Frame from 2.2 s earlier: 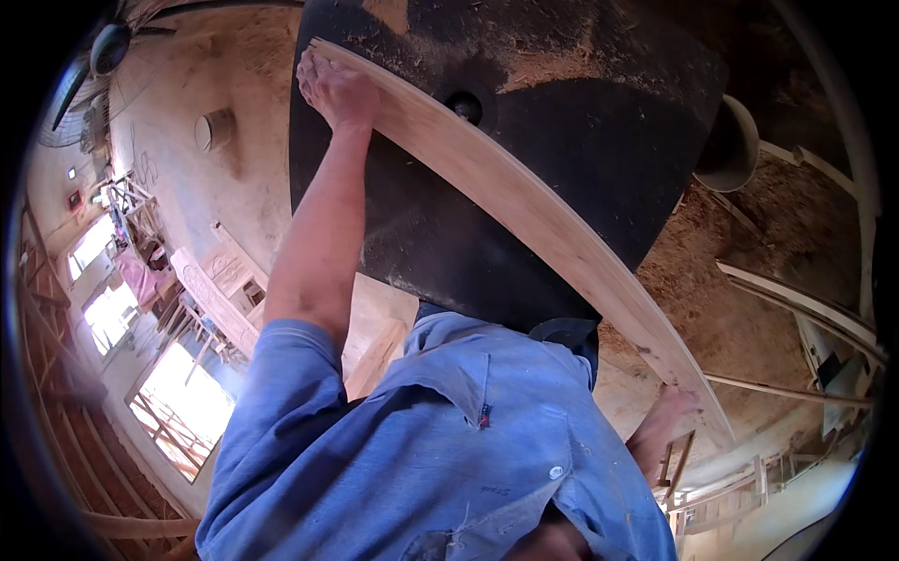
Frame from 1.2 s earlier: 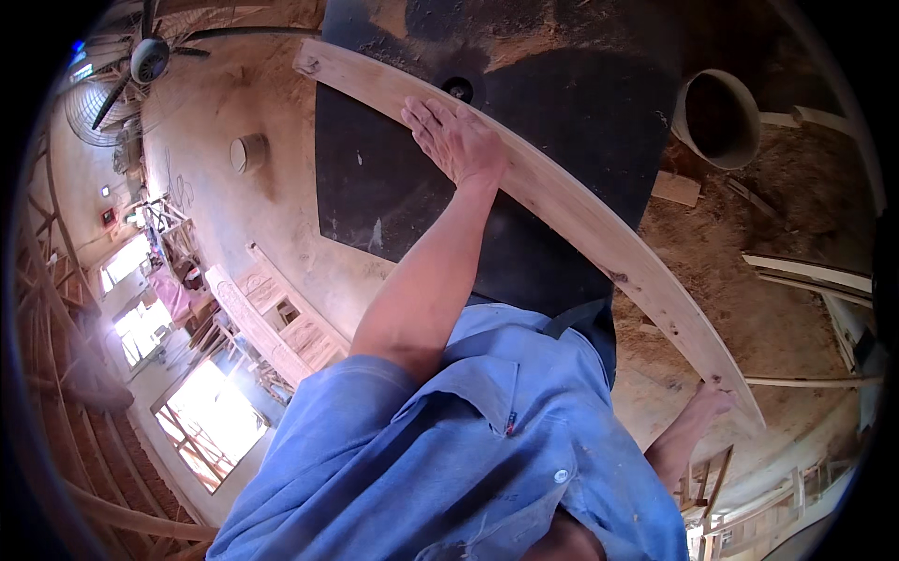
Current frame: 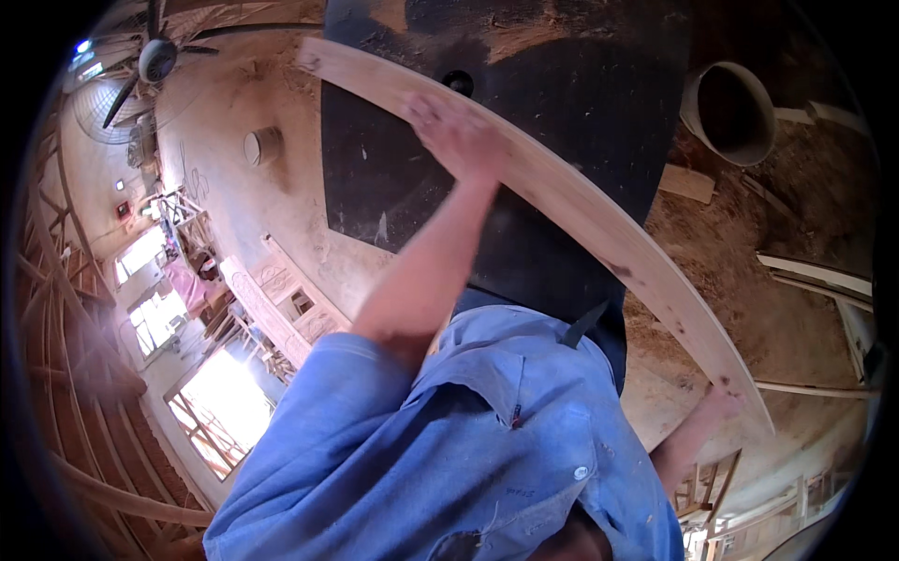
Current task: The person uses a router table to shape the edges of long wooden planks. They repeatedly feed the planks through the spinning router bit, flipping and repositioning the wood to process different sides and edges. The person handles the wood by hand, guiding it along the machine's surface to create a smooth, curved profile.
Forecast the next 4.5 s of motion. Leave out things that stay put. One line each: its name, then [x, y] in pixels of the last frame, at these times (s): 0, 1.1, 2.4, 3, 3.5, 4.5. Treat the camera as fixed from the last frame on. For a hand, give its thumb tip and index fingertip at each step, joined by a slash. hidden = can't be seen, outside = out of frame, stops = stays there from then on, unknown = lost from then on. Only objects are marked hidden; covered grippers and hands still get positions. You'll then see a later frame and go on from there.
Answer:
long curved wooden plank: [569, 208] [509, 154] [529, 164] [484, 136] [455, 125] [419, 143]
left hand: [466, 107]/[435, 92] [347, 62]/[334, 60] [421, 87]/[383, 91] [357, 73]/[328, 88] [342, 75]/[308, 94] [291, 179]/[293, 197]
right hand: [737, 390]/[735, 382] [730, 331]/[723, 307] [790, 357]/[775, 360] [783, 319]/[776, 320] [784, 266]/[793, 283] [676, 82]/[716, 67]

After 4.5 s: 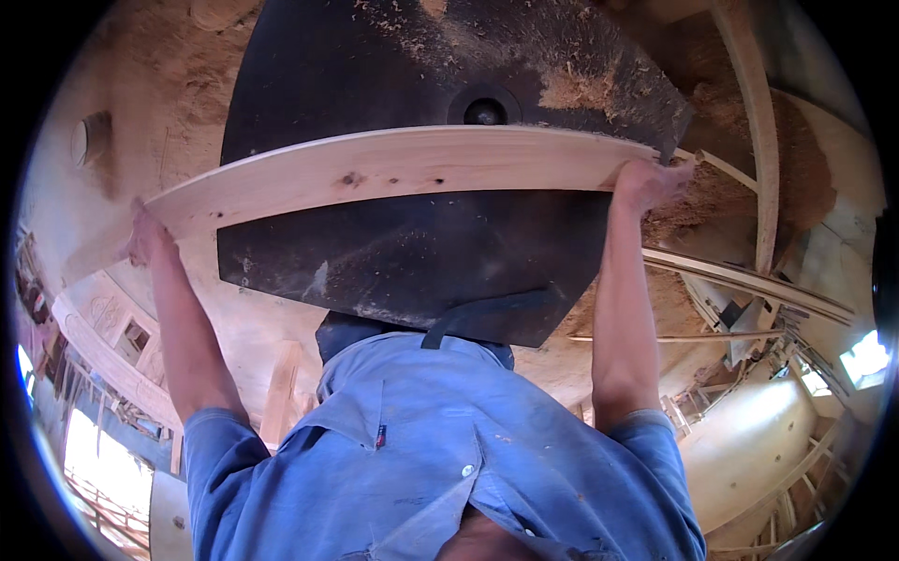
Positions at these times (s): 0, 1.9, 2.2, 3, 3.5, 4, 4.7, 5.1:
long curved wooden plank: [379, 163] outside outside outside [499, 256] [638, 322] [599, 454] [541, 361]
right hand: [657, 162]/[692, 162] outside outside unknown

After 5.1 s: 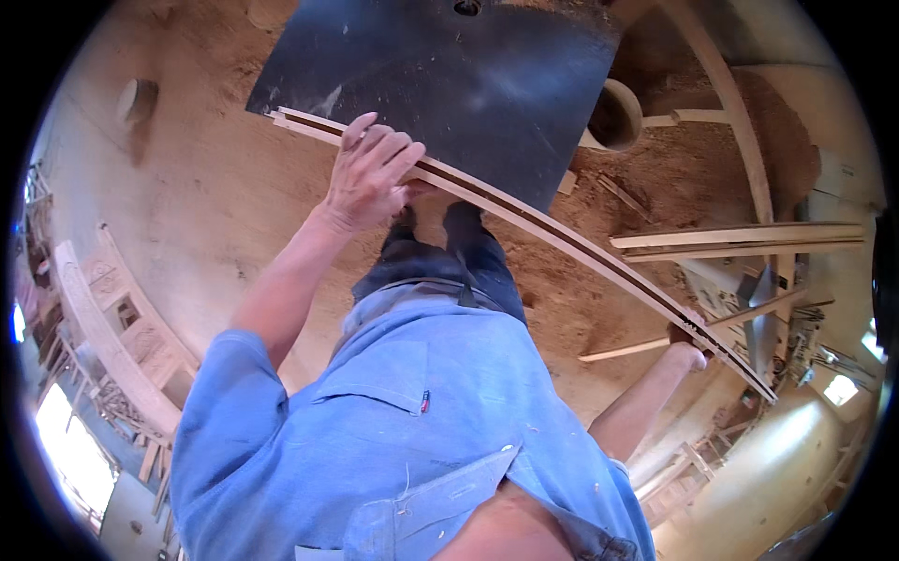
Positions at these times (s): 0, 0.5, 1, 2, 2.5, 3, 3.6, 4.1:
long curved wooden plank: [541, 227] [501, 212] [479, 204] [459, 210] [447, 203] [454, 192] [460, 168] [459, 180]
left hand: [428, 187]/[422, 149] [378, 72]/[358, 55] [415, 39]/[415, 14] [441, 29]/[435, 4] [443, 20]/outside [442, 14]/outside [428, 4]/outside [434, 11]/outside
right hand: [715, 339]/[711, 323] [636, 346]/[628, 334] [593, 380]/[582, 375] [550, 408]/[542, 402] [534, 413]/[526, 409] [541, 402]/[536, 400] [565, 384]/[555, 378] [565, 393]/[557, 387]

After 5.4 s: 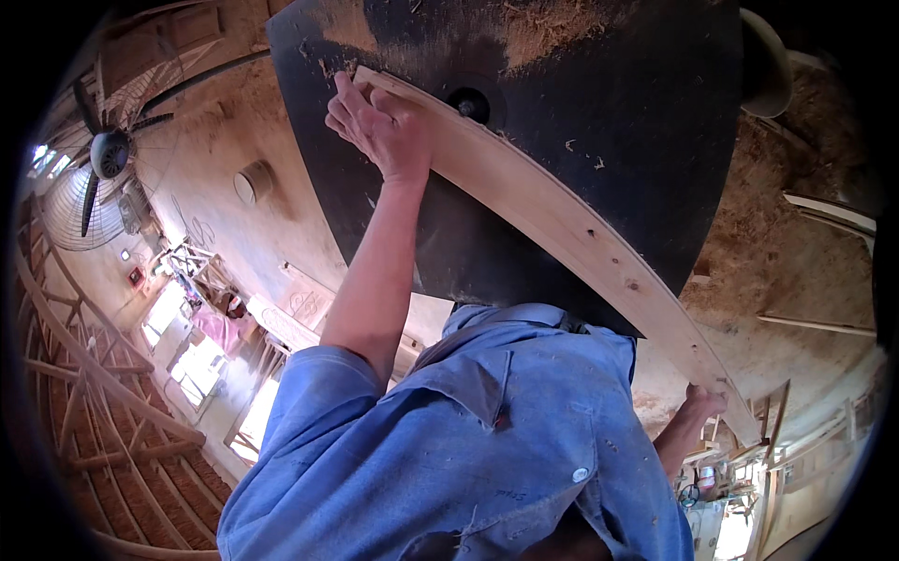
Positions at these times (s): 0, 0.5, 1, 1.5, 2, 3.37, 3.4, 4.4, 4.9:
long curved wooden plank: [565, 231] [550, 224] [538, 212] [554, 227] [536, 212] [545, 213] [544, 213] [558, 217] [575, 227]
left hand: [379, 99]/[343, 76] [342, 77]/[306, 67] [332, 72]/[288, 72] [381, 77]/[320, 71] [341, 66]/[283, 70] [410, 93]/[350, 105] [409, 94]/[349, 105] [352, 83]/[313, 95] [467, 122]/[397, 122]
right hand: [725, 390]/[724, 378] [727, 378]/[726, 361] [730, 369]/[727, 352] [734, 397]/[730, 381] [740, 387]/[733, 366] [757, 385]/[752, 371] [757, 385]/[752, 371] [761, 372]/[755, 354] [770, 391]/[765, 376]

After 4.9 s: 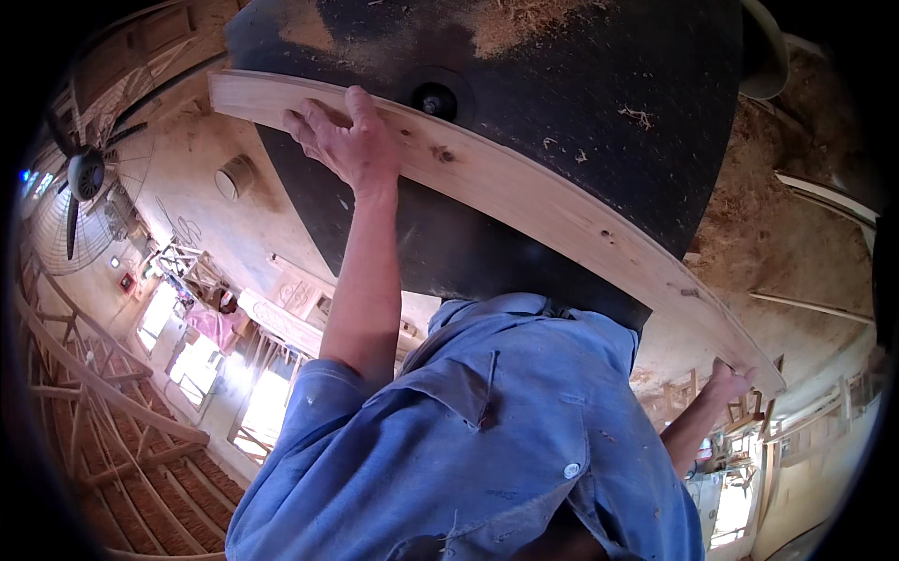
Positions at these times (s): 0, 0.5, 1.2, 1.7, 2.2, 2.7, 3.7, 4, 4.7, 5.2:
long curved wooden plank: [499, 185] [504, 194] [493, 186] [455, 171] [488, 178] [470, 179] [444, 174] [446, 176] [455, 191] [427, 173]
left hand: [357, 92]/[303, 104] [331, 84]/[288, 97] [282, 83]/[253, 98] [254, 83]/[227, 100] [334, 96]/[291, 102] [313, 94]/[268, 105] [270, 99]/[237, 113] [266, 101]/[235, 117] unknown
right hand: [754, 365]/[748, 348] [748, 358]/[749, 345] [745, 342]/[745, 328] [748, 338]/[740, 318] [773, 357]/[766, 344] [766, 350]/[760, 333] [763, 339]/[756, 319] [763, 337]/[756, 318] [766, 332]/[759, 310] [764, 324]/[758, 304]

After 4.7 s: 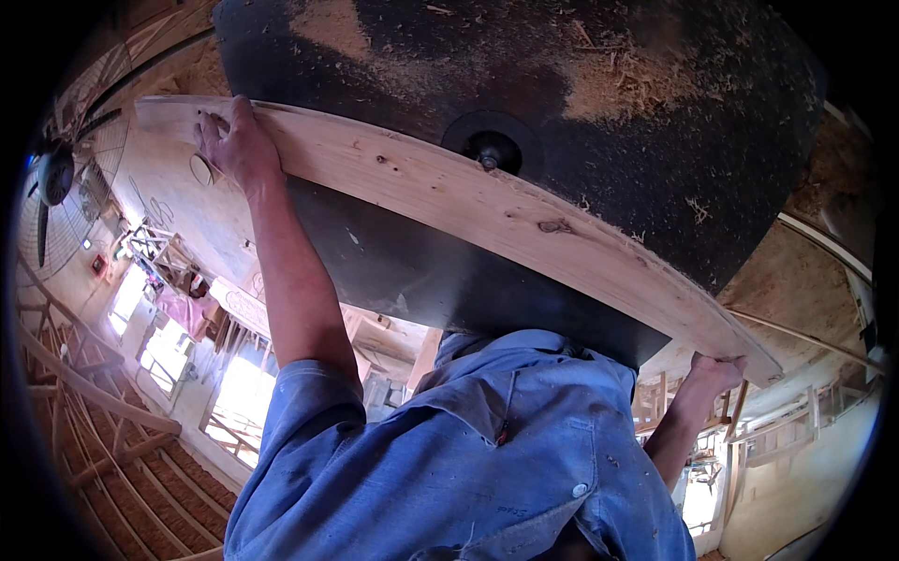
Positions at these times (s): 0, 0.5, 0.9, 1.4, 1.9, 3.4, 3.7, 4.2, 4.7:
long curved wooden plank: [449, 194] [445, 193] [447, 216] [482, 209] [469, 199] [459, 194] [442, 192] [454, 190] [449, 202]
right hand: [748, 356]/[742, 334] [748, 350]/[743, 329] [758, 357]/[752, 337] [807, 341]/[797, 340] [799, 347]/[788, 344] [789, 348]/[776, 338] [794, 336]/[780, 328] [799, 345]/[788, 334] [802, 333]/[788, 323]

